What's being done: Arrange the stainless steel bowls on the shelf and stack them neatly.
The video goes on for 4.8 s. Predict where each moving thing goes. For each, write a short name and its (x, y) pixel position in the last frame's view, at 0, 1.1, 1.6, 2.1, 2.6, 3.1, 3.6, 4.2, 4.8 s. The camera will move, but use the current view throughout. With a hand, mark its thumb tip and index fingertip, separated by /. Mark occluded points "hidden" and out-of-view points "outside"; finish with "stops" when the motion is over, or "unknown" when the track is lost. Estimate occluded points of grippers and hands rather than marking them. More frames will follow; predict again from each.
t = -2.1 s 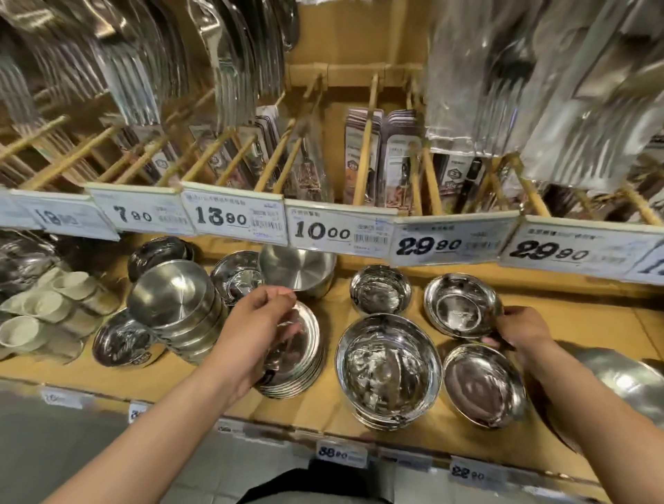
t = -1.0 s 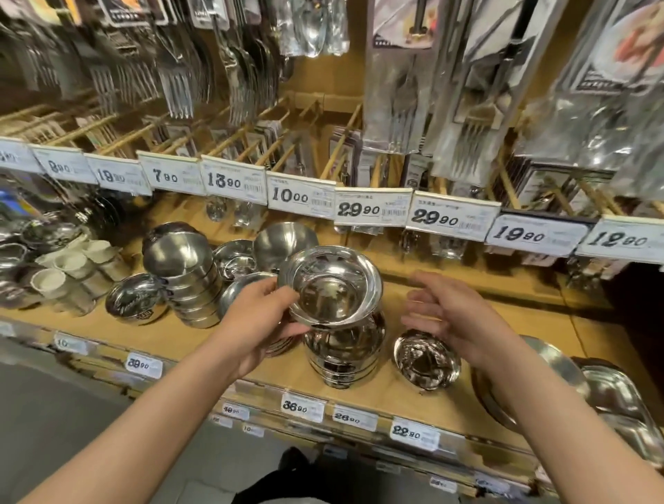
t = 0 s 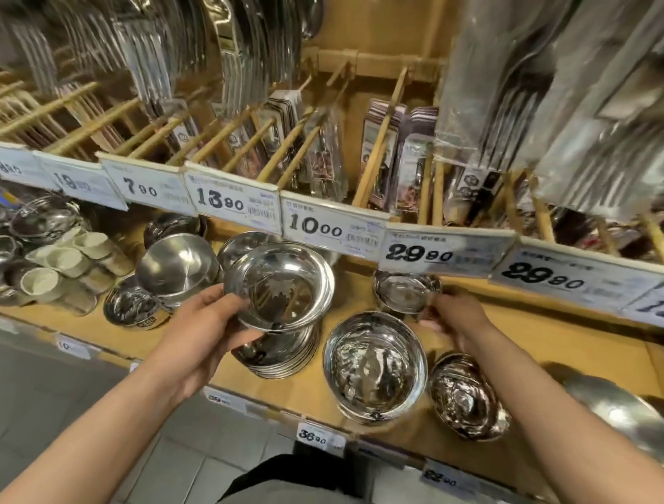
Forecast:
wide-rimmed shallow steel bowl: (279, 286) (295, 335) (321, 356) (331, 364) (324, 356) (321, 351) (317, 355) (312, 346) (235, 306)
small straight-sided steel bowl: (406, 290) (507, 403) (490, 412) (485, 404) (486, 402) (483, 395) (483, 398) (475, 395) (475, 395)
left hand: (248, 302)/(260, 294) (251, 387)/(259, 382) (273, 405)/(279, 390) (291, 415)/(300, 400) (287, 403)/(288, 384) (290, 395)/(289, 374) (283, 399)/(290, 384) (272, 396)/(272, 359) (176, 336)/(188, 319)
right hand: (422, 305)/(423, 302) (531, 393)/(523, 386) (518, 395)/(516, 390) (509, 389)/(506, 379) (504, 389)/(497, 378) (504, 379)/(493, 357) (497, 373)/(489, 355) (481, 363)/(469, 350) (260, 340)/(269, 322)

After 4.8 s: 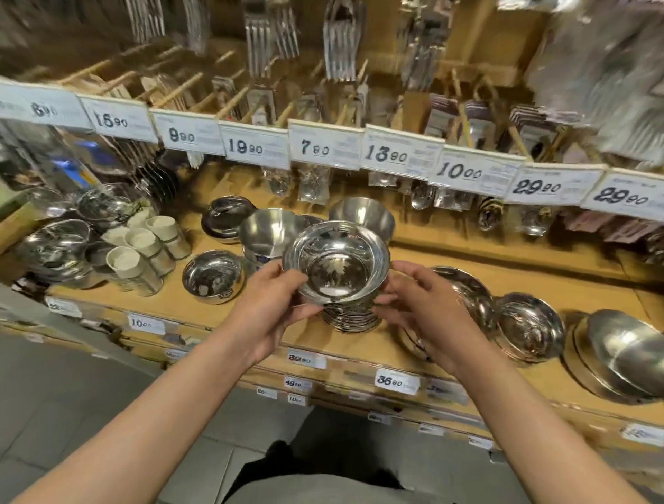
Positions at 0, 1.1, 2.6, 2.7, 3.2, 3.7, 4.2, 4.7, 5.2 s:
wide-rimmed shallow steel bowl: (336, 264) (355, 275) stops
small straight-sided steel bowl: (213, 276) (213, 276) (213, 276) (213, 276) (213, 276) (207, 279) (244, 318) (279, 364) (276, 363)
left hand: (309, 281)/(312, 269) (318, 268)/(320, 257) (298, 292)/(299, 290) (264, 293)/(268, 289) (136, 284)/(142, 279) (117, 298)/(122, 287) (198, 244)/(197, 243) (220, 220)/(209, 222) (221, 227)/(214, 216)
right hand: (387, 276)/(383, 267) (386, 291)/(380, 300) (368, 294)/(377, 291) (334, 298)/(349, 282) (216, 293)/(220, 300) (219, 288)/(225, 283) (253, 341)/(261, 325) (280, 397)/(295, 374) (274, 394)/(292, 368)

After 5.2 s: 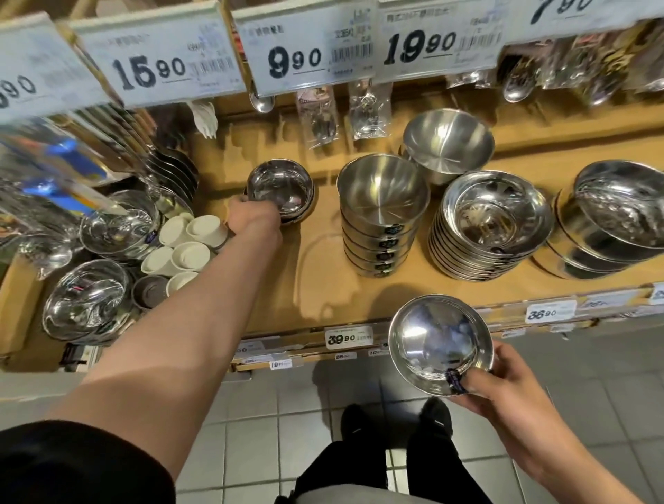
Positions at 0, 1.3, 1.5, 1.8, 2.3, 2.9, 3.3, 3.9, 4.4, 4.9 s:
small straight-sided steel bowl: (441, 345) (432, 334) (444, 340) (476, 333) (532, 326) outside outside outside outside outside
small straight-sided steel bowl: (279, 188) (310, 289) (313, 301) (315, 294) (371, 320) outside outside outside outside outside
left hand: (269, 206)/(252, 196) (289, 305)/(279, 291) (292, 310)/(281, 295) (295, 304)/(287, 296) (351, 344)/(346, 315) outside outside outside outside outside
right hand: (455, 379)/(458, 343) (448, 370)/(445, 352) (463, 378)/(466, 367) (494, 368)/(498, 356) (548, 369)/(545, 335) outside outside outside outside outside

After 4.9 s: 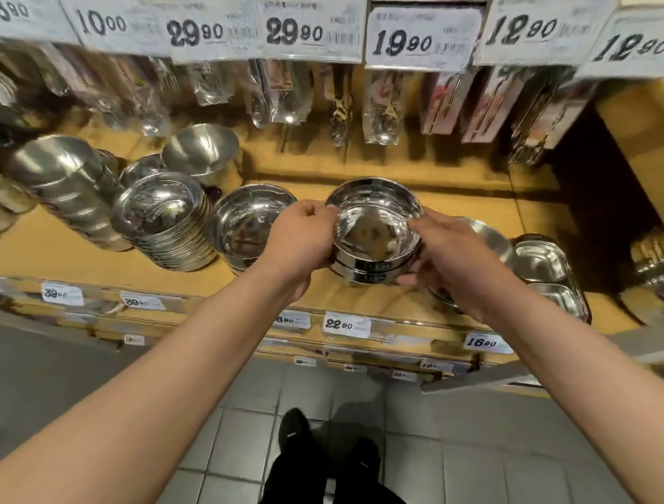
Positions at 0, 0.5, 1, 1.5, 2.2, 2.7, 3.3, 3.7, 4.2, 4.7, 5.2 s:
small straight-sided steel bowl: (371, 270) (369, 246) (363, 259) (379, 264) (378, 262) (376, 261) (377, 260) (376, 261) (377, 259) (372, 265) (375, 265)
small straight-sided steel bowl: (373, 223) (371, 203) (360, 217) (379, 221) (379, 219) (378, 218) (376, 218) (375, 218) (376, 216) (373, 222) (374, 221)
left hand: (331, 207)/(337, 215) (331, 201)/(345, 197) (338, 216)/(337, 210) (349, 220)/(355, 218) (337, 207)/(354, 223) (338, 199)/(347, 222) (335, 206)/(351, 222) (333, 210)/(349, 225) (333, 203)/(352, 217) stops
right hand: (404, 219)/(390, 214) (399, 199)/(390, 203) (387, 212)/(372, 214) (408, 222)/(390, 223) (409, 222)/(393, 222) (409, 222)/(393, 226) (401, 210)/(391, 217) (403, 215)/(390, 216) (404, 207)/(392, 217) (404, 220)/(391, 222) (405, 215)/(390, 222)

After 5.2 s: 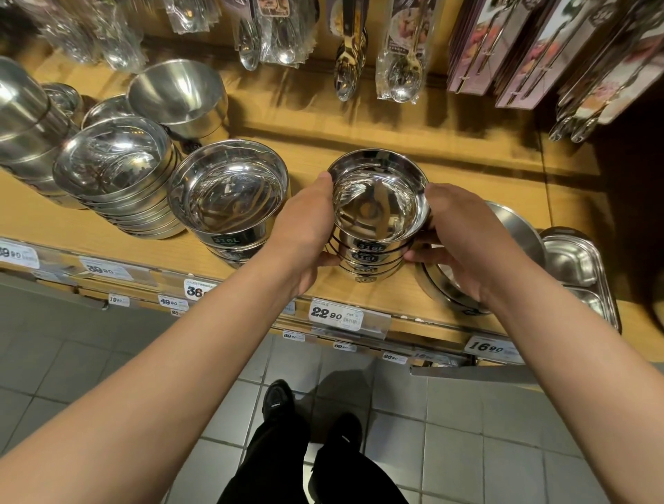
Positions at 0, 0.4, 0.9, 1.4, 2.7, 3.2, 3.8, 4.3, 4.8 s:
small straight-sided steel bowl: (373, 253) (374, 252) (366, 251) (360, 250) (359, 240) (359, 240) (359, 240) (359, 240) hidden
left hand: (325, 169)/(354, 193) (323, 179)/(354, 192) (311, 179)/(347, 196) (310, 205)/(331, 218) (327, 274)/(341, 281) (247, 267)/(267, 269) outside outside outside
right hand: (418, 194)/(398, 201) (419, 185)/(399, 200) (406, 192)/(391, 200) (411, 234)/(394, 212) (509, 309)/(499, 294) (559, 351)/(551, 328) (95, 257)/(70, 241) (18, 203)/(16, 186) outside

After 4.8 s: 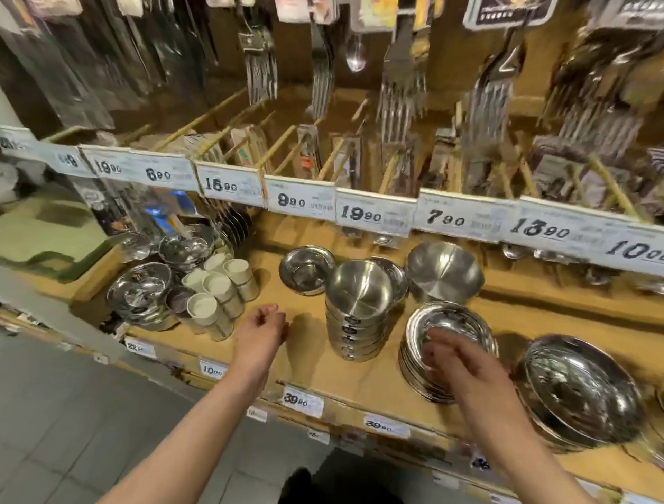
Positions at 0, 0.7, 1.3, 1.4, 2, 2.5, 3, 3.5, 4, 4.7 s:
wide-rimmed shallow steel bowl: (307, 270) (306, 267) (269, 277) (257, 287) (351, 332) (431, 381) (437, 370) (427, 383) outside outside
wide-rimmed shallow steel bowl: (392, 279) (392, 279) (392, 279) (392, 279) (392, 279) (369, 269) (355, 269) (300, 277) (288, 359) outside
left hand: (280, 311)/(283, 309) (293, 285)/(289, 284) (248, 295)/(252, 292) (234, 299)/(243, 298) (266, 288)/(273, 313) (336, 283)/(333, 287) (333, 275)/(332, 274) (276, 287)/(272, 289) (242, 401)/(246, 392) outside
right hand: (437, 344)/(422, 334) (414, 385)/(401, 370) (366, 354)/(348, 337) (342, 346)/(325, 330) (367, 368)/(366, 343) (444, 427)/(456, 392) (445, 412)/(455, 383) (445, 440)/(448, 403) outside outside

